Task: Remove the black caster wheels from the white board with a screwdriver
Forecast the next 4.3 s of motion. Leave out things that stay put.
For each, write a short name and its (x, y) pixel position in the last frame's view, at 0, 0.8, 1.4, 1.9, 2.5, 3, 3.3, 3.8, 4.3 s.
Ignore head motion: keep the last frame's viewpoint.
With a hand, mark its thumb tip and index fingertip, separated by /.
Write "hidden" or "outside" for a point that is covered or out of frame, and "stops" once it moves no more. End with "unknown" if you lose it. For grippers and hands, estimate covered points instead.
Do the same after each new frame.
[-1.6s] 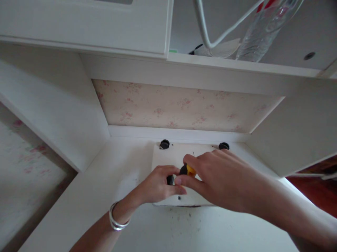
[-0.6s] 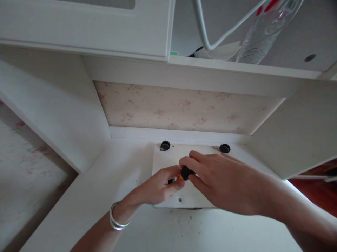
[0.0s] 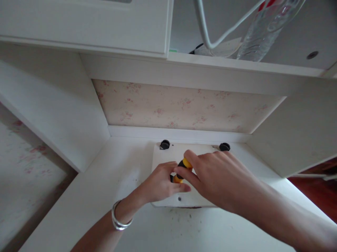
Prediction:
yellow and black screwdriver: (181, 172) (183, 174) (184, 174) (183, 175) (183, 179) (183, 178) (185, 179) (184, 180) (187, 179)
left hand: (187, 187)/(183, 184) (189, 191)/(185, 184) (185, 189)/(184, 190) (187, 192)/(185, 189) (186, 191)/(187, 190) (185, 192)/(186, 192) (186, 193)/(186, 192) stops
right hand: (185, 171)/(191, 170) (188, 174)/(191, 172) (184, 176)/(190, 173) (186, 173)/(191, 173) (186, 180)/(191, 179) (187, 178)/(193, 178) (185, 180)/(191, 177) (190, 180)/(188, 181) (190, 180)/(188, 180)

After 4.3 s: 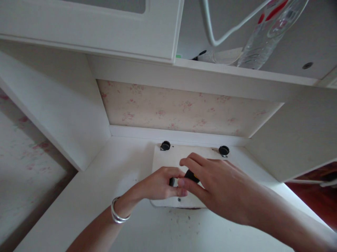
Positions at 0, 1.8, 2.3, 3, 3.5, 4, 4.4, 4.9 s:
yellow and black screwdriver: (189, 178) hidden hidden (217, 205) (189, 190) (180, 186) (176, 180) (166, 173)
small dark screw: hidden hidden (151, 190) (131, 179) (128, 174) stops
left hand: (189, 194)/(188, 189) (158, 196)/(162, 200) (150, 192)/(153, 196) (130, 180)/(131, 181) (126, 176)/(127, 179) (131, 178)/(133, 178) (147, 187)/(152, 187) (166, 183)/(168, 180)

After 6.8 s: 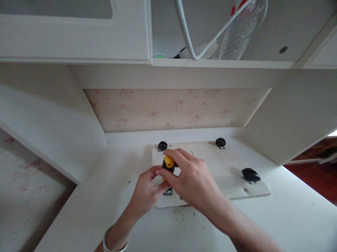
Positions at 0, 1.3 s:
left hand: (170, 182)/(167, 175) (174, 189)/(171, 189)
right hand: (162, 167)/(163, 154) (169, 175)/(168, 172)

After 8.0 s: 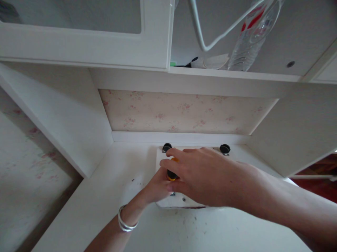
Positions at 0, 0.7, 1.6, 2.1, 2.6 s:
yellow and black screwdriver: (172, 174) (190, 177) (223, 195) (222, 194) (215, 191)
black caster wheel: (172, 193) (172, 183) stops
left hand: (184, 181)/(182, 180) (168, 189)/(169, 183) (169, 194)/(170, 196) (154, 191)/(155, 190) (141, 184)/(143, 184)
right hand: (183, 175)/(176, 174) (200, 174)/(196, 176) (244, 203)/(238, 190) (242, 204)/(238, 191) (233, 198)/(230, 187)

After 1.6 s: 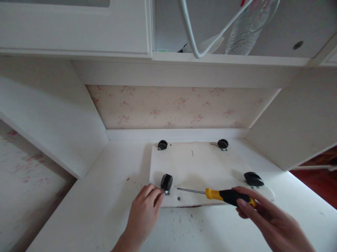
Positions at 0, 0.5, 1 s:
yellow and black screwdriver: (219, 195) (217, 194) (210, 191)
left hand: (162, 194)/(164, 196) (147, 192)/(148, 190) (135, 183)/(138, 183)
right hand: (240, 205)/(235, 189) (239, 206)/(234, 190) (229, 199)/(227, 186)

